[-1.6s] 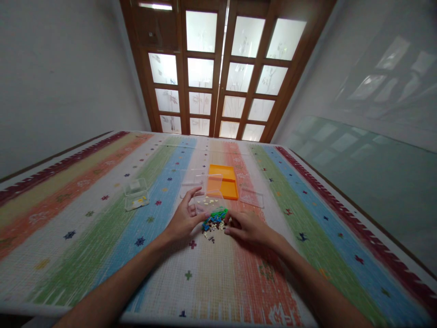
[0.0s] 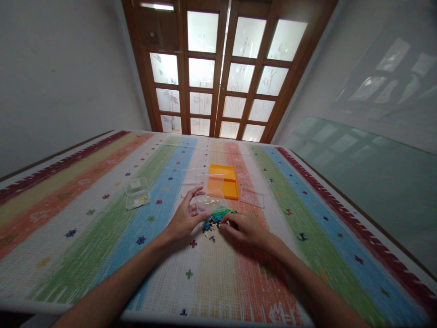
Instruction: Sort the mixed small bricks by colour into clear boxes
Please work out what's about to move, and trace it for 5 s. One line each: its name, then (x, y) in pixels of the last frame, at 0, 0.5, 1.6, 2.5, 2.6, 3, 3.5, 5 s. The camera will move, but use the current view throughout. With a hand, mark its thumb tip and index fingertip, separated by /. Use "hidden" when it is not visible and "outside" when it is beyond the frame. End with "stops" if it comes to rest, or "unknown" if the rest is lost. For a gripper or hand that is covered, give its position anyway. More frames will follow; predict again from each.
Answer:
right hand: (223, 227)/(222, 229) (215, 203)/(215, 203) (222, 194)/(222, 197) (226, 224)/(222, 222) stops

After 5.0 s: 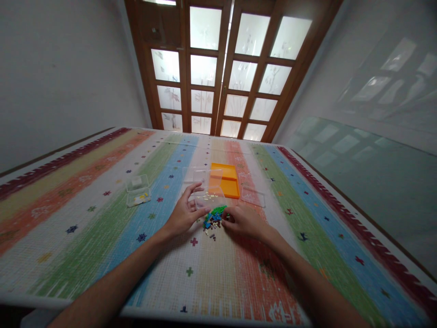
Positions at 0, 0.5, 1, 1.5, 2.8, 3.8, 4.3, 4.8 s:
clear plastic box with hinged lid: (208, 197) (208, 197) (208, 197) (207, 197) (207, 197) (201, 202) (202, 201) (205, 200)
left hand: (210, 210)/(202, 185) (211, 210)/(203, 185) (210, 210)/(203, 185) (210, 210)/(203, 186) (211, 210)/(204, 186) (215, 218)/(209, 190) (215, 217)/(208, 190) (214, 214)/(207, 188)
right hand: (226, 223)/(224, 224) (226, 221)/(226, 220) (225, 224)/(224, 225) (228, 224)/(228, 224) (233, 216)/(233, 215) (208, 208)/(206, 209) (207, 208)/(204, 206) (219, 204)/(214, 205)

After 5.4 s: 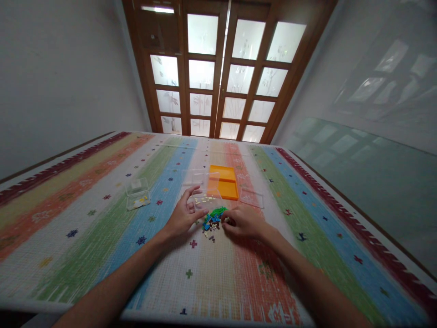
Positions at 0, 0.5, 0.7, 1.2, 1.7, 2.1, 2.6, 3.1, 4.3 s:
right hand: (226, 224)/(221, 225) (227, 225)/(223, 226) (225, 222)/(224, 224) (223, 201)/(221, 201) (224, 199)/(221, 200) (232, 217)/(231, 219) (223, 229)/(219, 230) (221, 228)/(218, 227) (221, 232)/(218, 232)

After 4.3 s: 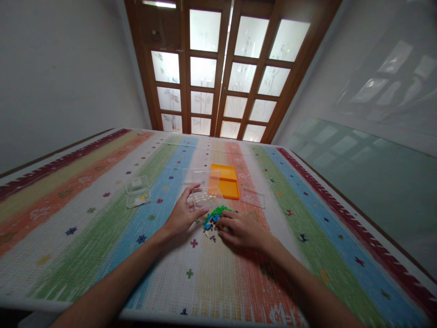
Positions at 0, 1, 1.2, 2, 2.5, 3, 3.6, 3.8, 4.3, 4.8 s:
right hand: (221, 232)/(219, 231) (227, 224)/(219, 224) (226, 206)/(222, 208) (220, 205)/(216, 206) (213, 203)/(210, 205) (211, 204)/(209, 203) (219, 202)/(214, 203) (223, 204)/(215, 205) (224, 204)/(216, 203) (225, 213)/(217, 208)

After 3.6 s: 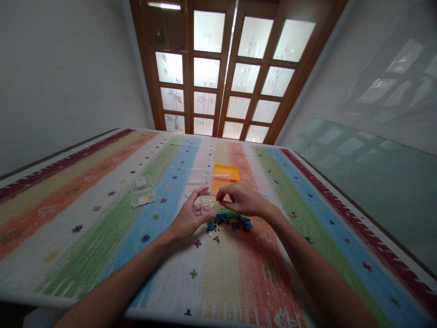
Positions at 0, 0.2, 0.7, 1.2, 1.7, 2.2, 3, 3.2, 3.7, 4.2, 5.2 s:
right hand: (223, 203)/(218, 204) (227, 205)/(220, 206) (229, 205)/(221, 203) (229, 214)/(221, 208) (228, 213)/(221, 208) (228, 213)/(221, 210) (221, 214)/(218, 208) (222, 213)/(219, 208) (216, 216)/(212, 209) (218, 216)/(213, 208) (228, 232)/(223, 234)

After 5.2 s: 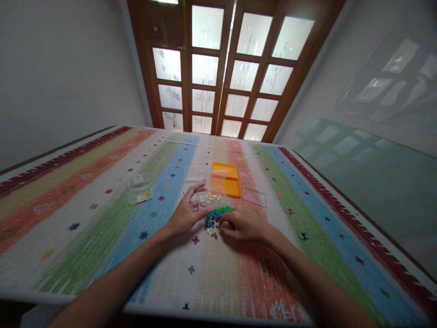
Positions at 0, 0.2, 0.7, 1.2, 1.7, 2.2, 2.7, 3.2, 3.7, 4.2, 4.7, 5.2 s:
small cream brick: hidden hidden (218, 225) (223, 199) (222, 199) (223, 197) (222, 195) (220, 196) (220, 197) (220, 197) (219, 196) hidden
right hand: (225, 229)/(221, 230) (223, 228)/(220, 230) (222, 225)/(220, 228) (226, 200)/(226, 203) (226, 199)/(226, 203) (227, 199)/(223, 200) (226, 198)/(221, 197) (225, 198)/(220, 198) (226, 200)/(222, 202) (225, 199)/(221, 201) (225, 199)/(220, 200) (224, 208)/(221, 209)

